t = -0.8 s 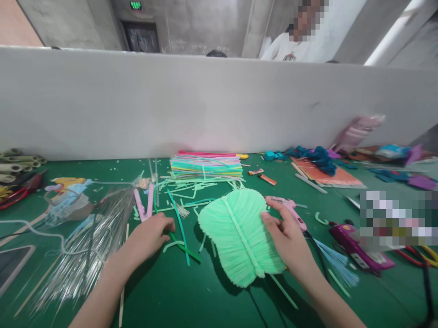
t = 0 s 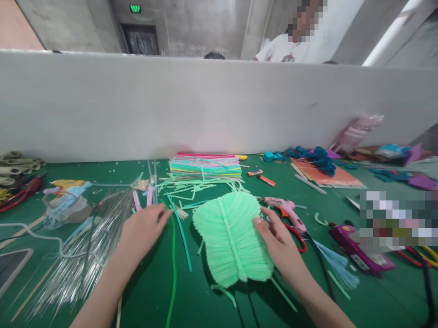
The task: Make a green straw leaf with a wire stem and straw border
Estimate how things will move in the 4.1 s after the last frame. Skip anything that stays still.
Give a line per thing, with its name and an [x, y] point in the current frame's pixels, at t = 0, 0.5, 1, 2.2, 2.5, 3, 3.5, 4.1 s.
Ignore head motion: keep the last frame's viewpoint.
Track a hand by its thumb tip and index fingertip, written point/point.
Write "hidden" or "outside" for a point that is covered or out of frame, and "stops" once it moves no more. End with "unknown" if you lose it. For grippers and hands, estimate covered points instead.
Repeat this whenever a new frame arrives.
light green pipe-cleaner leaf: [232, 238] [203, 256] [200, 259] stops
pink mini hair straightener: [144, 200] [145, 206] [162, 192] [228, 222] [220, 223] [213, 224] [214, 221] [221, 217]
dark green pipe cleaner: [174, 269] [174, 269] [174, 269] [143, 276] [150, 263] hidden hidden [204, 210]
teal pipe cleaner: [182, 231] [182, 231] [182, 231] [160, 230] [207, 231] stops
left hand: [170, 214]/[166, 220] [153, 216]/[142, 224] [166, 206]/[156, 213] [163, 204]/[166, 210] [161, 217]/[154, 222] [182, 204]/[180, 209] [201, 219]/[196, 226] [197, 218]/[192, 227]
right hand: [254, 216]/[253, 209] [226, 239]/[223, 221] [213, 228]/[206, 222] [223, 215]/[212, 229] [223, 218]/[210, 234] [213, 230]/[208, 231] [211, 227]/[213, 239] [220, 216]/[219, 229]

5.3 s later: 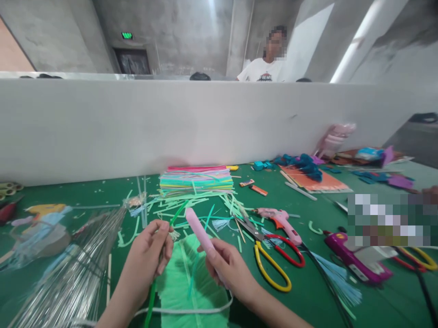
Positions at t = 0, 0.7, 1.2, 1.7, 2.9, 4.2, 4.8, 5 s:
pink mini hair straightener: [205, 241] [199, 245] [193, 254] [193, 256] [192, 257] [202, 246] [214, 237] [214, 235]
dark green pipe cleaner: [155, 281] [159, 292] [158, 285] [157, 286] [159, 290] [151, 296] [144, 291] [150, 284]
left hand: [171, 219]/[171, 231] [184, 231]/[184, 232] [178, 231]/[179, 231] [175, 234]/[175, 233] [177, 235]/[175, 237] [185, 245]/[186, 259] [179, 244]/[176, 264] [176, 237]/[180, 251]
right hand: [208, 246]/[202, 255] [200, 254]/[205, 269] [195, 265]/[203, 279] [194, 268]/[203, 282] [194, 266]/[203, 282] [203, 250]/[210, 271] [214, 236]/[215, 256] [214, 236]/[211, 252]

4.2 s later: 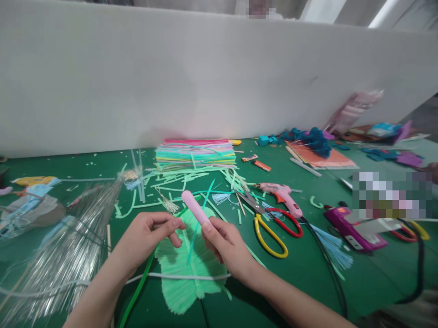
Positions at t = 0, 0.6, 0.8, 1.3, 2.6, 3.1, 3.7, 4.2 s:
pink mini hair straightener: [202, 219] [215, 210] [215, 208] [201, 222] [207, 217] [206, 218] [202, 222] [200, 223]
dark green pipe cleaner: [149, 265] [142, 261] [147, 254] [141, 263] [145, 265] [148, 268] [151, 264] [152, 265]
left hand: [184, 218]/[185, 231] [177, 216]/[175, 235] [174, 209]/[179, 223] [177, 213]/[182, 235] [180, 213]/[180, 234] [183, 216]/[183, 232] [183, 215]/[182, 217] [185, 214]/[182, 219]
right hand: [203, 223]/[210, 242] [215, 209]/[215, 228] [216, 209]/[211, 224] [202, 231]/[202, 242] [208, 221]/[206, 237] [206, 220]/[207, 240] [204, 227]/[209, 248] [201, 230]/[209, 249]

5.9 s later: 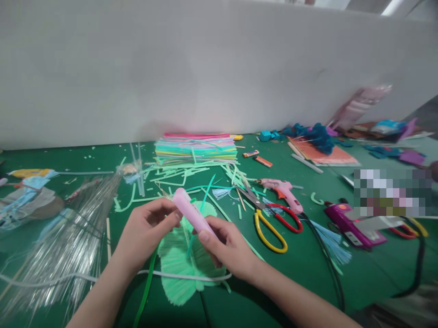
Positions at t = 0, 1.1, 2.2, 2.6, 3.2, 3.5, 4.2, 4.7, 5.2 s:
pink mini hair straightener: [197, 220] [202, 215] [206, 211] [217, 207] [209, 213] [200, 218] [200, 217] [210, 211] [224, 204]
dark green pipe cleaner: [153, 259] [160, 254] [163, 254] [161, 252] [157, 244] [164, 247] [160, 251] [159, 248] [159, 247]
left hand: [183, 210]/[181, 214] [186, 212]/[182, 216] [189, 218]/[186, 231] [186, 215]/[183, 228] [176, 201]/[176, 210] [184, 209]/[182, 221] [187, 219]/[182, 233] [184, 216]/[180, 230] [182, 214]/[179, 227]
right hand: [198, 232]/[198, 240] [203, 221]/[204, 236] [207, 217]/[210, 234] [219, 204]/[217, 223] [209, 218]/[206, 231] [201, 226]/[208, 240] [202, 225]/[210, 241] [212, 214]/[213, 229] [225, 198]/[220, 215]

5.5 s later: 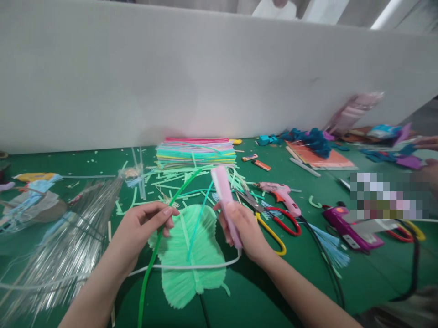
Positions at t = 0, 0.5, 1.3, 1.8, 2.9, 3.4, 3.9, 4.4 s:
pink mini hair straightener: [227, 203] [204, 216] [223, 204] [202, 216] [228, 200] [209, 211] [206, 215] [206, 216]
dark green pipe cleaner: [158, 241] [164, 247] [159, 238] [165, 247] [161, 241] [161, 241] [157, 246] [155, 256]
left hand: [174, 209]/[175, 217] [187, 218]/[184, 231] [173, 204]/[175, 211] [189, 216]/[186, 229] [175, 203]/[181, 211] [178, 205]/[182, 213] [176, 203]/[178, 210] [179, 206]/[181, 212]
right hand: [226, 202]/[216, 213] [207, 220]/[213, 237] [222, 203]/[213, 212] [202, 221]/[206, 237] [229, 194]/[216, 204] [209, 215]/[207, 225] [207, 221]/[208, 234] [206, 221]/[207, 234]

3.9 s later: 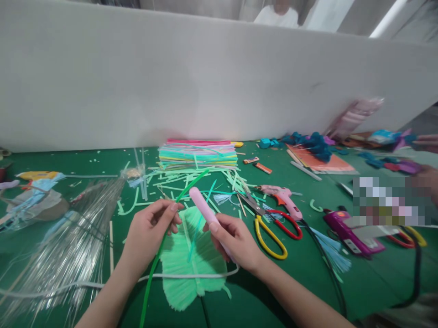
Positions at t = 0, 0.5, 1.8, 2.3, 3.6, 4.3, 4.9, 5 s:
pink mini hair straightener: [209, 217] [209, 218] [215, 215] [212, 217] [209, 218] [198, 222] [195, 227] [195, 227]
dark green pipe cleaner: [160, 246] [158, 257] [197, 266] [198, 268] [196, 262] [187, 257] [184, 254] [183, 254]
left hand: [179, 204]/[180, 211] [182, 207]/[184, 212] [207, 229]/[205, 249] [201, 227]/[196, 247] [199, 224]/[194, 247] [198, 215]/[195, 215] [181, 204]/[182, 205] [181, 205]/[182, 205]
right hand: [210, 222]/[210, 235] [209, 223]/[210, 236] [220, 214]/[206, 238] [215, 215]/[208, 242] [211, 219]/[204, 237] [199, 231]/[206, 248] [195, 237]/[207, 252] [195, 238]/[207, 252]

